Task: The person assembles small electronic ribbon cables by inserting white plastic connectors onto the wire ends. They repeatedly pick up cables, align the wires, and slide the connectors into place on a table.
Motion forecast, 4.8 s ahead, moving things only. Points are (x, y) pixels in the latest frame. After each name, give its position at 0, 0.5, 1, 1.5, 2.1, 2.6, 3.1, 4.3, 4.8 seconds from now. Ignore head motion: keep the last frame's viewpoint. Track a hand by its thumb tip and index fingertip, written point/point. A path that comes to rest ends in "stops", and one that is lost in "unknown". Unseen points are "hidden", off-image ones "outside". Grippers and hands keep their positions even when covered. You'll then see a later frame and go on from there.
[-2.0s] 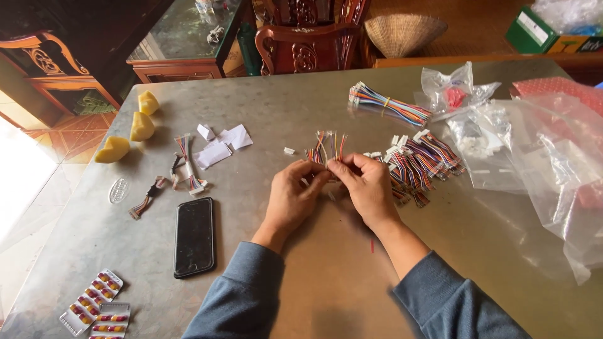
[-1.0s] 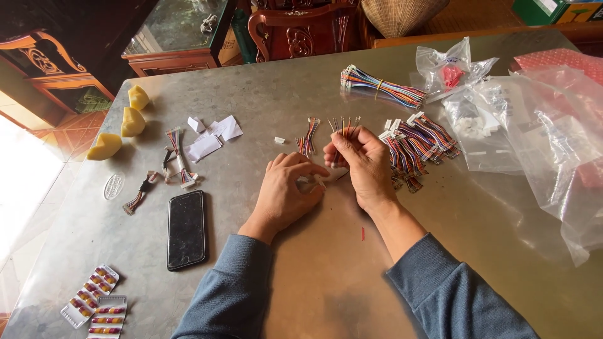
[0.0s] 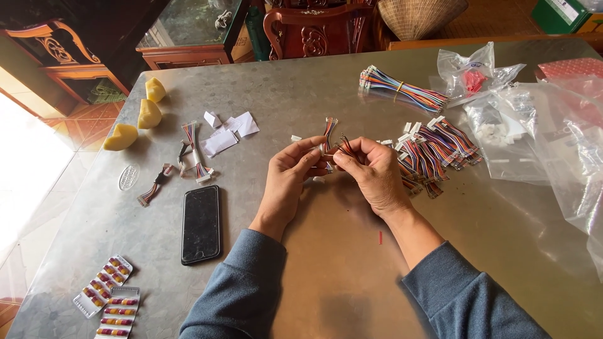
left hand: (319, 150)/(323, 137) (320, 153)/(325, 141) (322, 149)/(325, 143) (325, 149)/(327, 148) (325, 157)/(330, 141) (325, 159)/(330, 142) (327, 150)/(330, 147) (326, 159)/(330, 141) (328, 151)/(331, 147)

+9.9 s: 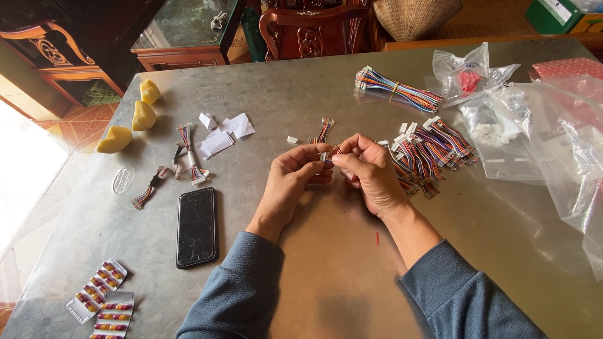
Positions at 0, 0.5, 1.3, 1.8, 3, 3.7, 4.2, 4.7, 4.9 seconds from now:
multicolored ribbon cable: (336, 153) (338, 153) (337, 155) (334, 156) (336, 155) (335, 157) (335, 157) (337, 163) (353, 155)
small white plastic connector: (323, 156) (325, 155) (325, 157) (327, 159) (325, 156) (324, 156) (324, 156) (328, 163) (342, 146)
left hand: (323, 162)/(328, 145) (324, 158)/(328, 149) (323, 162)/(329, 145) (323, 155)/(328, 148) (323, 161)/(329, 146) (323, 160)/(328, 147) (323, 160)/(328, 147) (327, 161)/(327, 138) (300, 155)/(296, 143)
right hand: (334, 160)/(341, 159) (333, 160)/(340, 160) (334, 163)/(340, 162) (331, 161)/(337, 160) (333, 161)/(339, 160) (334, 161)/(340, 161) (334, 163)/(338, 162) (334, 160)/(340, 161) (347, 151)/(354, 155)

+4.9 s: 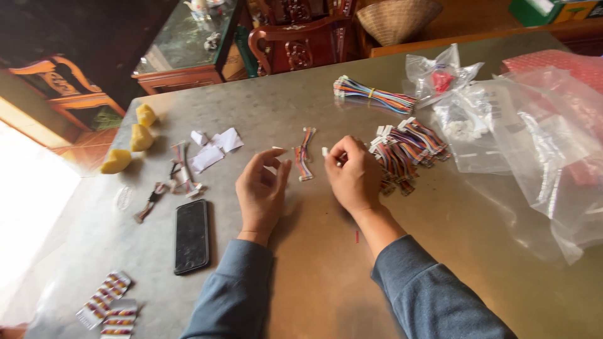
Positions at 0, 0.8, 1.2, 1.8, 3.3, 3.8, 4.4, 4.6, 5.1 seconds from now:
multicolored ribbon cable: (302, 154) (302, 154) (311, 153) (305, 169) (292, 160) (301, 152) (310, 152) (317, 155) (311, 160)
black smartphone: (192, 237) (204, 232) (203, 232) (217, 220) (224, 213) stops
left hand: (286, 162)/(281, 151) (200, 257)/(194, 228) (193, 264)/(194, 227) (235, 239)/(209, 215) (299, 162)/(302, 165) (300, 162)/(296, 156) (306, 165)/(309, 166) (312, 173)/(305, 167) (308, 171)/(306, 169)
right hand: (330, 156)/(337, 158) (306, 182)/(308, 170) (309, 182)/(312, 177) (323, 178)/(318, 175) (315, 160)/(311, 151) (311, 157)/(312, 153) (311, 153)/(316, 152) (313, 155)/(320, 156) (309, 156)/(315, 152)

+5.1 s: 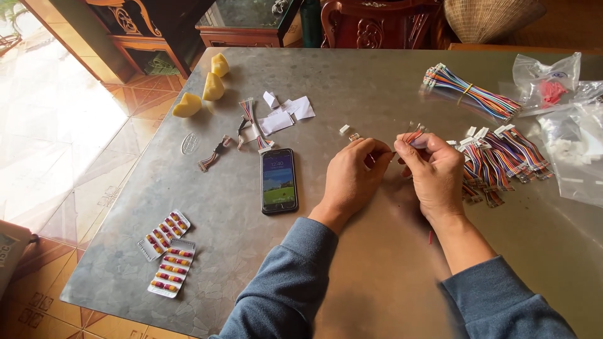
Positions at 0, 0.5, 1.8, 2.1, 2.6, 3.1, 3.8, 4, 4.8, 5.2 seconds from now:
left hand: (388, 158)/(387, 154) (388, 152)/(394, 154) (367, 147)/(372, 135) (374, 143)/(383, 136) (377, 144)/(385, 132) (379, 144)/(386, 134) (379, 145)/(386, 138) (382, 143)/(388, 140) (383, 155)/(391, 136) (385, 155)/(392, 138)
right hand: (395, 142)/(401, 139) (394, 141)/(399, 146) (399, 150)/(403, 147) (394, 149)/(400, 147) (389, 156)/(396, 153) (392, 158)/(398, 156) (389, 158)/(391, 156) (391, 156)/(393, 155) (397, 157)/(403, 155) (394, 157)/(400, 156)

